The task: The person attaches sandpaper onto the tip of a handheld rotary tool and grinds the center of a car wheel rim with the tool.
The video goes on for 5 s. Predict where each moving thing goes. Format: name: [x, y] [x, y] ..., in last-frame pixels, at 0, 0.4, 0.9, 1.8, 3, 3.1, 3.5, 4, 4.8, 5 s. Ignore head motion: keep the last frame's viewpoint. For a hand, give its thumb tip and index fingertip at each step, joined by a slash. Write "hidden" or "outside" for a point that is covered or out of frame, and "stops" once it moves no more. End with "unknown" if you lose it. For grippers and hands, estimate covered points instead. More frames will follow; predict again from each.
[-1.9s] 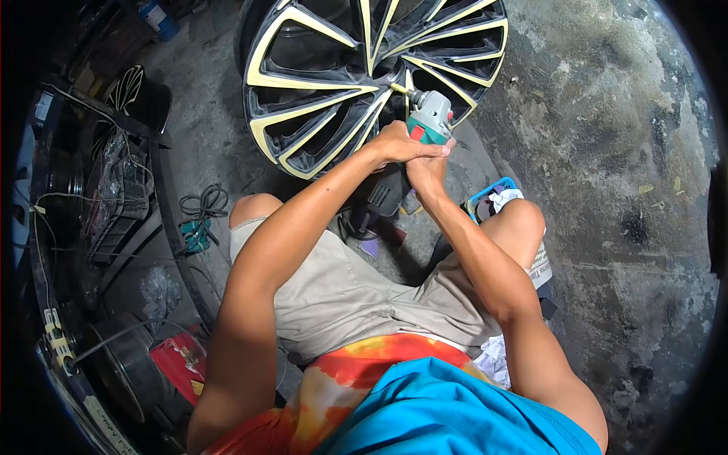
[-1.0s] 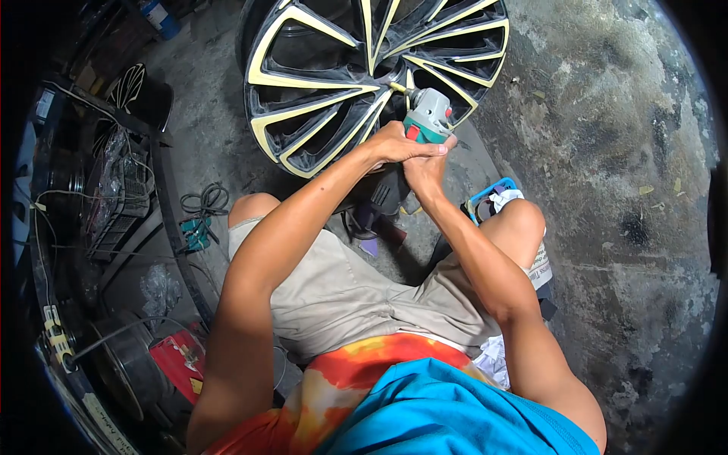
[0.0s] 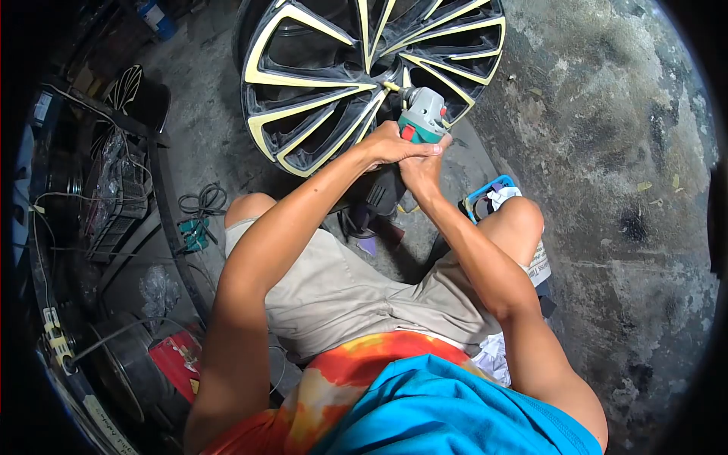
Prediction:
teal and grey rotary grinder: [420, 130] [419, 129] [418, 125] [419, 119] [434, 126] [444, 132] [463, 149] [465, 147] [450, 125] [449, 123]
black and cream car wheel rim: [378, 75] [378, 75] [378, 75] [378, 75] [378, 75] [378, 75] [380, 67] [394, 70] [382, 72] [382, 72]
left hand: [439, 152]/[428, 143] [437, 153]/[424, 143] [436, 147]/[423, 140] [438, 139]/[419, 135] [343, 186]/[311, 210] [314, 174]/[294, 197] [303, 154]/[298, 162] [298, 48]/[276, 49] [321, 67]/[297, 72] [417, 162]/[386, 153]
right hand: [395, 139]/[431, 128] [395, 139]/[431, 129] [394, 133]/[431, 123] [393, 128]/[431, 113] [412, 132]/[442, 120] [421, 138]/[448, 124] [444, 154]/[471, 140] [443, 149]/[474, 127] [428, 126]/[467, 104] [428, 124]/[466, 106]

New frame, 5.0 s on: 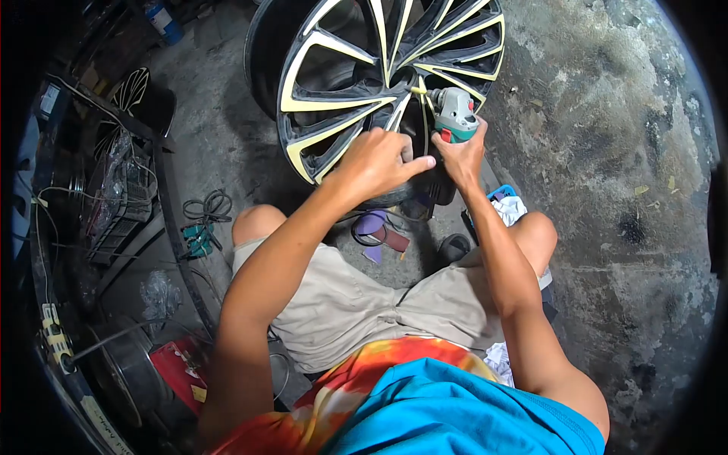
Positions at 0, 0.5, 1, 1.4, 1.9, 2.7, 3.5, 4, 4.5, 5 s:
teal and grey rotary grinder: [456, 133] [448, 134] [452, 128] [449, 131] [451, 132] [453, 129] [448, 136] [451, 131] [447, 136] [441, 137]
left hand: [430, 169]/[399, 160] [461, 147]/[429, 135] [473, 136]/[458, 120] [468, 140]/[455, 121] [470, 140]/[457, 121] [471, 138]/[460, 121] [466, 146]/[449, 127] [470, 143]/[454, 125] [464, 148]/[448, 131] [462, 151]/[426, 138]

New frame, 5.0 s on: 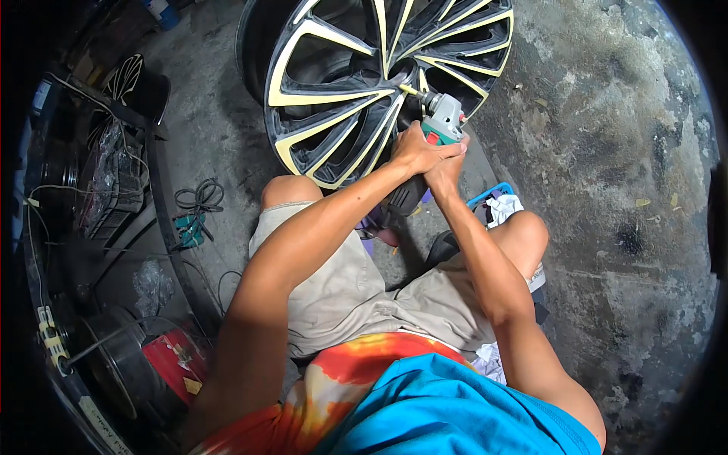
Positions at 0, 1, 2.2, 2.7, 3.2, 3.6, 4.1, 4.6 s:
left hand: [461, 151]/[424, 133] [464, 147]/[441, 131] [467, 143]/[452, 127] [469, 136]/[453, 118] [468, 142]/[451, 122] [466, 142]/[449, 123] [469, 142]/[457, 123] [457, 151]/[427, 134]
right hand: [418, 137]/[450, 127] [423, 133]/[455, 125] [435, 128]/[466, 121] [437, 127]/[466, 114] [434, 130]/[463, 118] [435, 130]/[464, 119] [433, 130]/[465, 120] [417, 136]/[450, 129]

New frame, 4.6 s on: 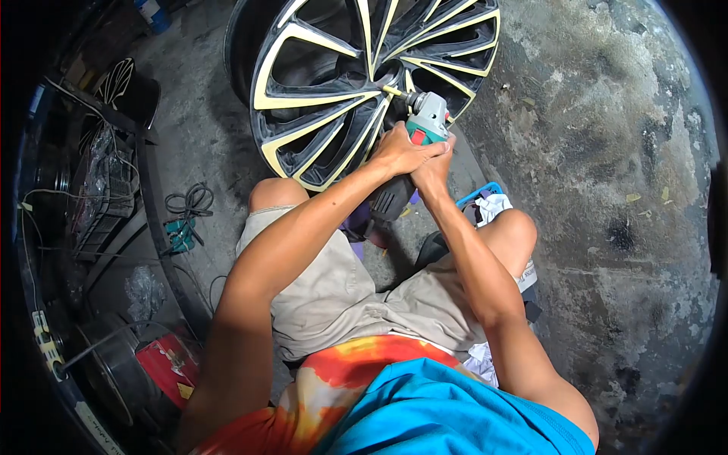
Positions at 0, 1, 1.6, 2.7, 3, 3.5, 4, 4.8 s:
teal and grey rotary grinder: [425, 133] [436, 123] [438, 124] [464, 149] [470, 145] [461, 139] [445, 124] [443, 121]
left hand: [444, 151]/[414, 135] [461, 136]/[448, 118] [460, 137]/[447, 118] [311, 168]/[300, 179] [281, 134]/[265, 138] [285, 107]/[261, 116] [420, 185]/[376, 180] [462, 131]/[447, 114]
right hand: [403, 137]/[436, 130] [425, 125]/[456, 114] [425, 123]/[458, 113] [443, 151]/[474, 142] [450, 145]/[476, 137] [441, 139]/[475, 125] [426, 125]/[465, 105] [428, 120]/[466, 104]

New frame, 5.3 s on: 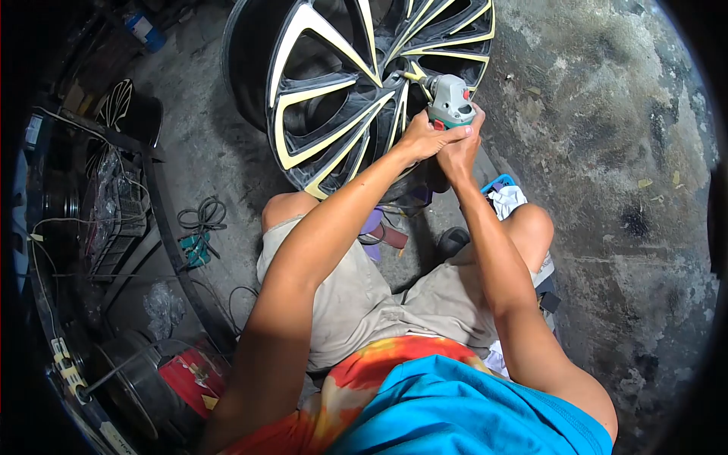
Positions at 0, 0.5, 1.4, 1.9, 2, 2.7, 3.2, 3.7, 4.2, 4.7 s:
right hand: [438, 121]/[469, 102] [435, 125]/[466, 109] [438, 121]/[472, 105] [432, 126]/[466, 111] [437, 122]/[472, 105] [441, 120]/[469, 100] [441, 124]/[468, 109] [441, 121]/[469, 107] [437, 125]/[464, 111] [435, 127]/[459, 117]

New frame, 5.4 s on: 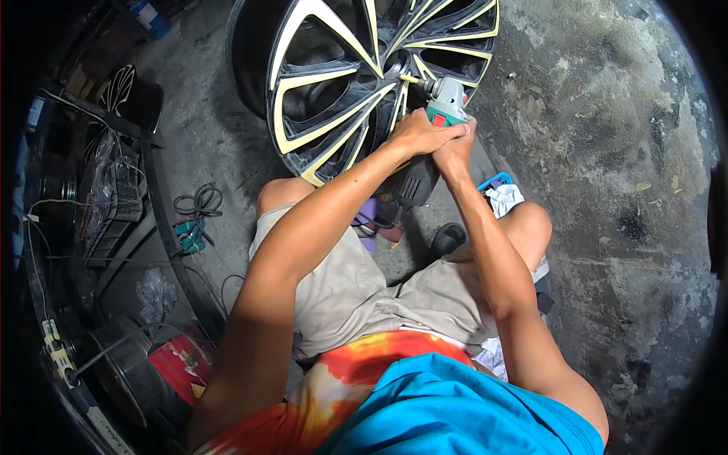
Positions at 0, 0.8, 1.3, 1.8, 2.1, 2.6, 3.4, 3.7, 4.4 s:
left hand: [463, 132]/[437, 128] [466, 130]/[447, 123] [463, 132]/[424, 130] [466, 133]/[424, 132] [464, 124]/[449, 117] [467, 123]/[457, 111] [455, 134]/[429, 126] [461, 129]/[440, 119] [474, 134]/[428, 126]
right hand: [429, 122]/[455, 115] [437, 119]/[464, 111] [423, 122]/[454, 117] [423, 123]/[453, 117] [434, 116]/[469, 105] [437, 114]/[468, 100] [425, 124]/[451, 114] [432, 116]/[458, 111] [435, 118]/[439, 119]

